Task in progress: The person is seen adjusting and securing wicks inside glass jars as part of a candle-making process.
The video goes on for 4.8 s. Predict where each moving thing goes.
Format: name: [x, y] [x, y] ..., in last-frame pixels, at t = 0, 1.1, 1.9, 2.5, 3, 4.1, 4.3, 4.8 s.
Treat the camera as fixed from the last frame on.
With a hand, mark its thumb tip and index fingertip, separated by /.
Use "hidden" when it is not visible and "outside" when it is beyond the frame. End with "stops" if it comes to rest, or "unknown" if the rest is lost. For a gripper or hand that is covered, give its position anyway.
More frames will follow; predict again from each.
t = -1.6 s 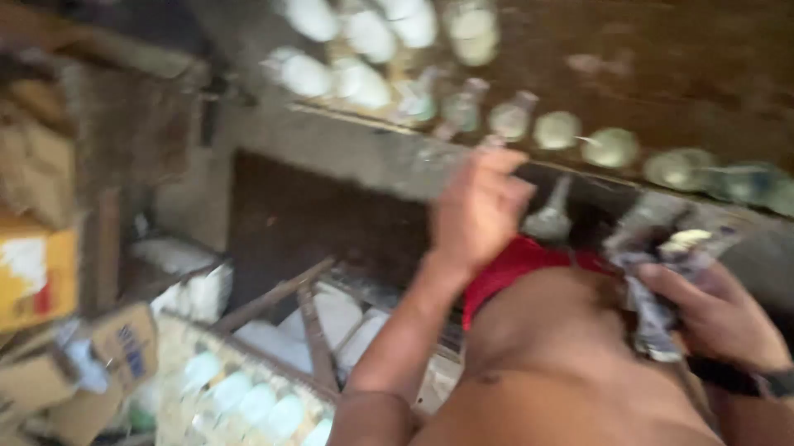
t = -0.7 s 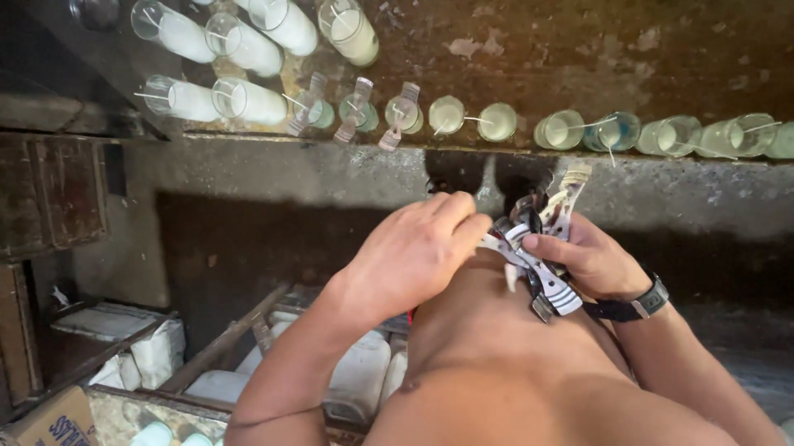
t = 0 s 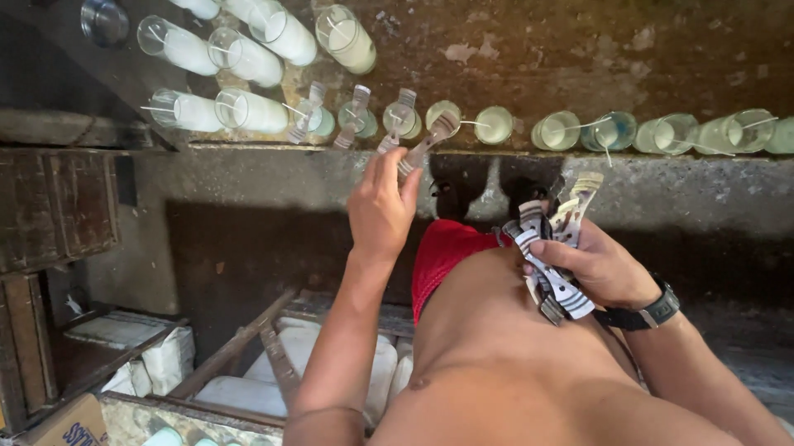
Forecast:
bunch of metal wick holders: [553, 250] [560, 250] [561, 248] [565, 247] [569, 246] [591, 233] stops
metal wick holder: [428, 142] [434, 133] [448, 111] [459, 110] stops
metal wick holder: hidden hidden hidden hidden [547, 247] [461, 127] [454, 126] [460, 115]
left hand: [418, 172]/[404, 152] [428, 158]/[412, 142] [446, 145]/[426, 130] [528, 246]/[541, 223] [526, 250]/[540, 231] [460, 166]/[432, 158] [456, 165]/[428, 158] [463, 151]/[434, 148]
right hand: [531, 245]/[530, 252] [536, 258]/[527, 234] [538, 250]/[527, 225] [522, 242]/[520, 223] [549, 233]/[537, 217] [562, 225]/[559, 229] stops

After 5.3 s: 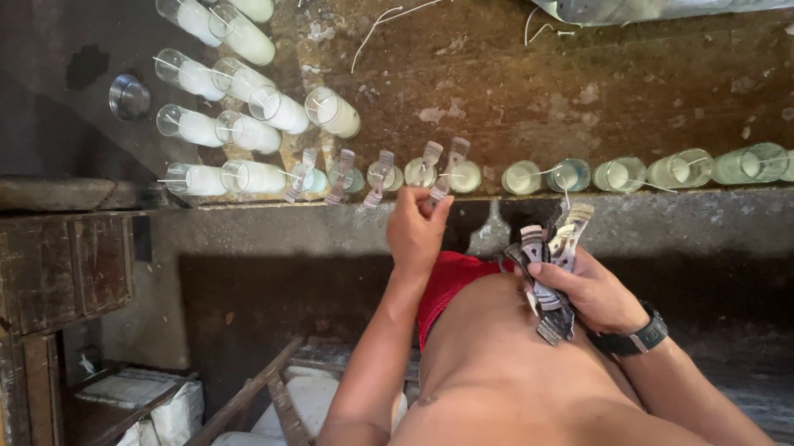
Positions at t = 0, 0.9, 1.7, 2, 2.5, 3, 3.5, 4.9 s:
bunch of metal wick holders: [551, 270] [555, 268] [559, 272] [557, 274] [548, 272] [561, 280] [606, 285] [645, 269]
metal wick holder: [449, 170] [467, 173] stops
metal wick holder: hidden hidden hidden hidden hidden [478, 254] [577, 165] [529, 171]
left hand: [452, 203]/[427, 199] [469, 230]/[446, 216] [421, 203]/[401, 198] [420, 208]/[393, 193] [520, 314]/[514, 280] [452, 284]/[439, 265] [564, 195]/[554, 167] [599, 253]/[616, 218]
right hand: [526, 266]/[527, 264] [530, 259]/[531, 257] [534, 262]/[534, 263] [532, 265]/[533, 263] [527, 267]/[525, 260] [536, 269]/[538, 268] [582, 270]/[581, 273] [622, 263]/[612, 255]

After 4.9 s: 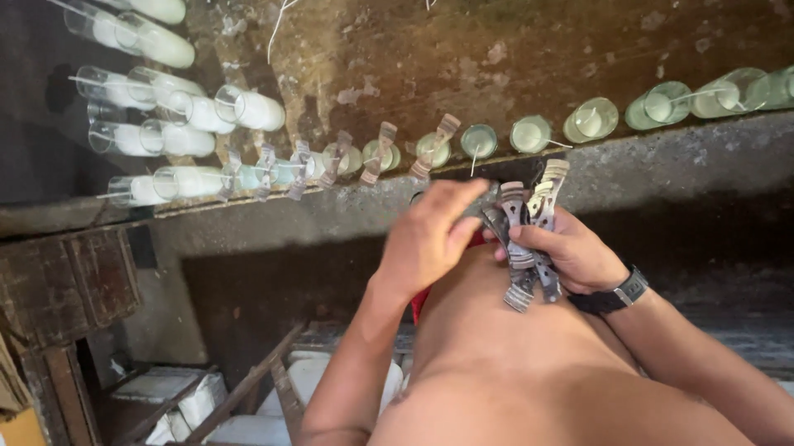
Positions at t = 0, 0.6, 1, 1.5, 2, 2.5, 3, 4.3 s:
bunch of metal wick holders: [528, 233] [555, 232] [547, 216] [583, 197] [604, 198] [613, 204] [638, 198] [767, 169]
metal wick holder: hidden [514, 231] [438, 176] [469, 185] [474, 174] [481, 139] stops
left hand: [478, 223]/[487, 186] [495, 224]/[514, 218] [419, 177]/[421, 171] [451, 198]/[448, 196] [456, 190]/[455, 190] [465, 162]/[464, 165] [506, 217]/[498, 201] [575, 178]/[579, 172]
right hand: [505, 230]/[499, 222] [530, 235]/[522, 216] [527, 212]/[519, 206] [568, 200]/[549, 192] [589, 200]/[570, 187] [597, 205]/[580, 191] [611, 193]/[608, 189] [744, 164]/[727, 157]

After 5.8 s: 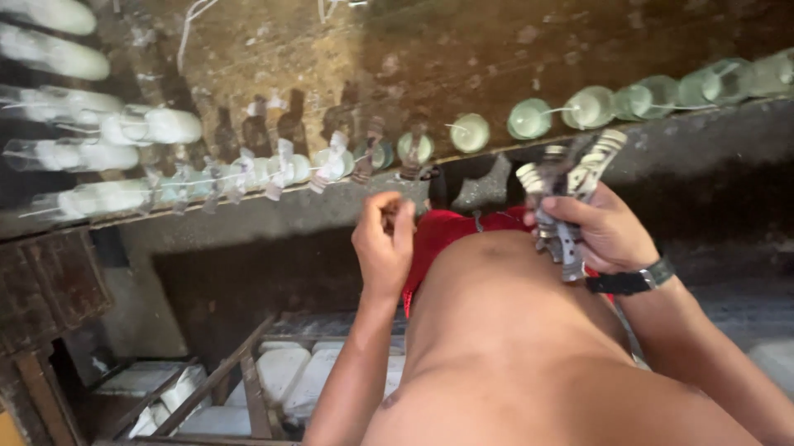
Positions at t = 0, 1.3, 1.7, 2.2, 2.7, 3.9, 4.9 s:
bunch of metal wick holders: [568, 198] [681, 188] [681, 185] [672, 182] [664, 200] outside [790, 155]
metal wick holder: hidden [446, 120] [452, 127] [471, 129] stops
metal wick holder: hidden hidden hidden hidden [613, 207] [589, 106] [534, 115]
left hand: [406, 206]/[399, 200] [459, 158]/[457, 159] [460, 161]/[461, 163] [472, 167]/[476, 170] [593, 216]/[612, 168] [567, 134]/[569, 122] [529, 154]/[514, 145]
right hand: [544, 204]/[534, 191] [651, 190]/[642, 185] [652, 186]/[645, 174] [637, 191]/[630, 173] [636, 231]/[610, 175] [752, 171]/[746, 140] [761, 154]/[754, 129]

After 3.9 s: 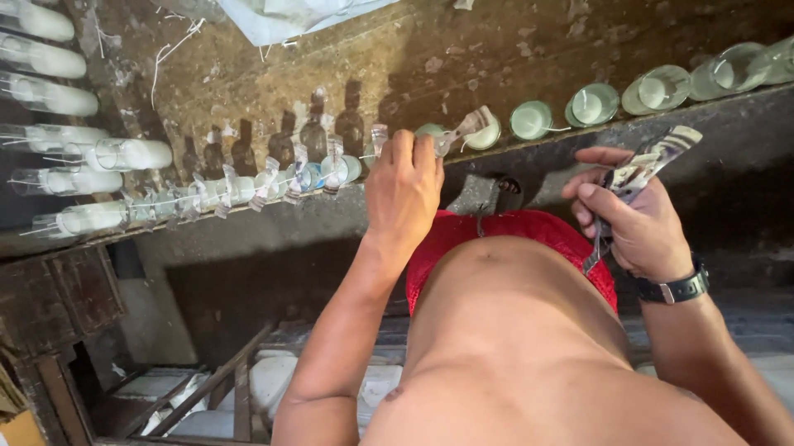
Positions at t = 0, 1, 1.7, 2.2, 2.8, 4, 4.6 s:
bunch of metal wick holders: [630, 183] [618, 172] [563, 164] [586, 139] [707, 108] [651, 152] [674, 149]
metal wick holder: [459, 131] [427, 139] stops
metal wick holder: hidden hidden [511, 215] [482, 168] [459, 153] [481, 120] [481, 120]
left hand: [433, 158]/[425, 148] [419, 175]/[400, 167] [481, 225]/[492, 229] [474, 210]/[488, 203] [464, 175]/[445, 168] [517, 161]/[505, 137] [575, 198]/[583, 162]
right hand: [583, 188]/[581, 159] [593, 173]/[592, 149] [519, 170]/[534, 153] [548, 139]/[559, 118] [649, 123]/[658, 109] [619, 173]/[605, 162] [639, 158]/[622, 163]

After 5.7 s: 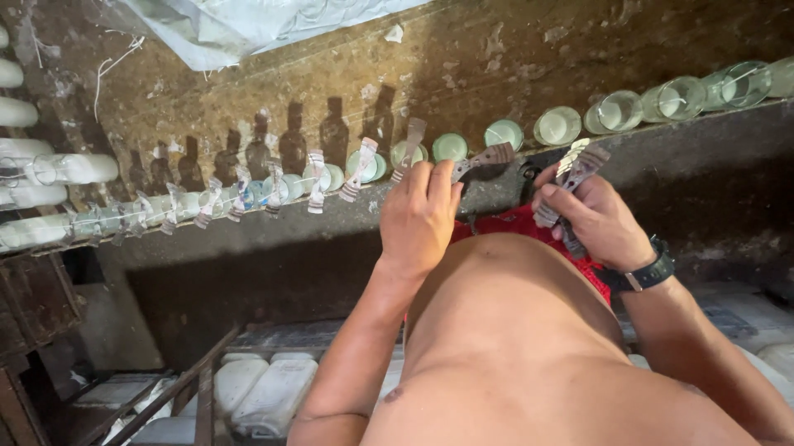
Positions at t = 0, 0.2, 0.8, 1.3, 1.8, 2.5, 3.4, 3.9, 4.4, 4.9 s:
bunch of metal wick holders: [568, 183] [576, 175] [560, 173] [576, 169] [638, 161] [689, 164] [654, 186] [661, 206] [695, 173] [700, 178]
metal wick holder: [478, 160] [466, 157] [450, 149] stops
metal wick holder: hidden hidden hidden [535, 187] [550, 173] [498, 127] [532, 139] stops
metal wick holder: hidden hidden hidden hidden hidden hidden hidden [636, 215] [572, 157] [564, 144]
left hand: [460, 186]/[446, 167] [444, 184]/[436, 172] [453, 183]/[422, 163] [511, 201]/[510, 199] [519, 201]/[520, 199] [485, 164]/[486, 168] [532, 204]/[520, 184] [620, 223]/[619, 197] [549, 195]/[539, 181] [548, 178]/[533, 165]
right hand: [544, 186]/[537, 186] [552, 177]/[543, 182] [536, 191]/[531, 178] [545, 179]/[544, 182] [608, 169]/[599, 157] [663, 159]/[654, 151] [647, 192]/[625, 163] [641, 220]/[632, 196] [708, 149]/[688, 153] [712, 156]/[690, 157]

